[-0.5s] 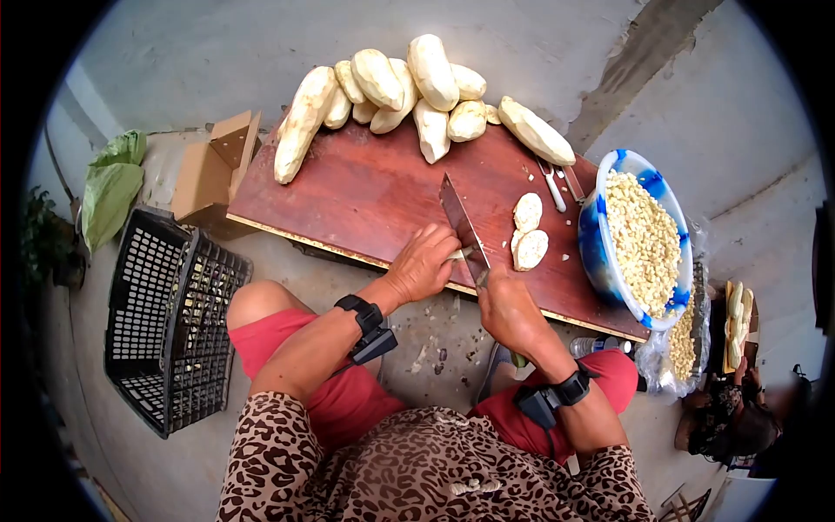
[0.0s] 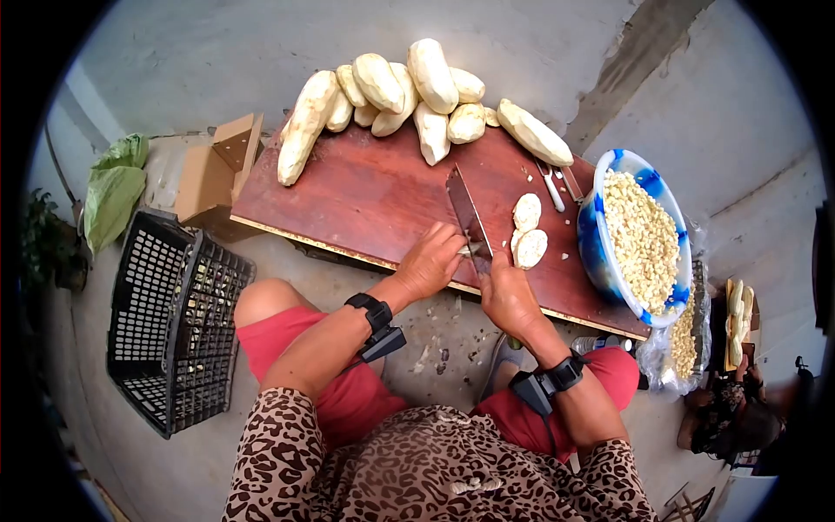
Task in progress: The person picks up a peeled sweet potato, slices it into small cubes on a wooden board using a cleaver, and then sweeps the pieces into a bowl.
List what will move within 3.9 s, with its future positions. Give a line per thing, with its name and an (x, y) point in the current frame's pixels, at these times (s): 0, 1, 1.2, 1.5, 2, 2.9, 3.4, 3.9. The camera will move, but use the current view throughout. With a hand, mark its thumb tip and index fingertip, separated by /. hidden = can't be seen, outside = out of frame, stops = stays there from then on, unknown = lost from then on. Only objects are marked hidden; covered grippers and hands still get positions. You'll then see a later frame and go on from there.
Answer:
steel cleaver: (468, 221) (465, 220) (466, 218) (461, 224) (467, 216) (458, 220) (442, 227) (449, 220)
bunch of sweet potato strips: (461, 249) (453, 250) (452, 249) (449, 252) (448, 246) (446, 247) (441, 248) (437, 249)
left hand: (458, 257)/(464, 242) (451, 259)/(458, 239) (448, 257)/(454, 241) (447, 258)/(452, 245) (442, 258)/(447, 237) (441, 259)/(445, 239) (435, 259)/(439, 243) (431, 259)/(434, 241)
right hand: (483, 274)/(495, 271) (479, 274)/(490, 272) (482, 279)/(494, 275) (476, 282)/(489, 279) (476, 275)/(489, 270) (471, 279)/(483, 272) (463, 283)/(470, 279) (465, 281)/(479, 275)

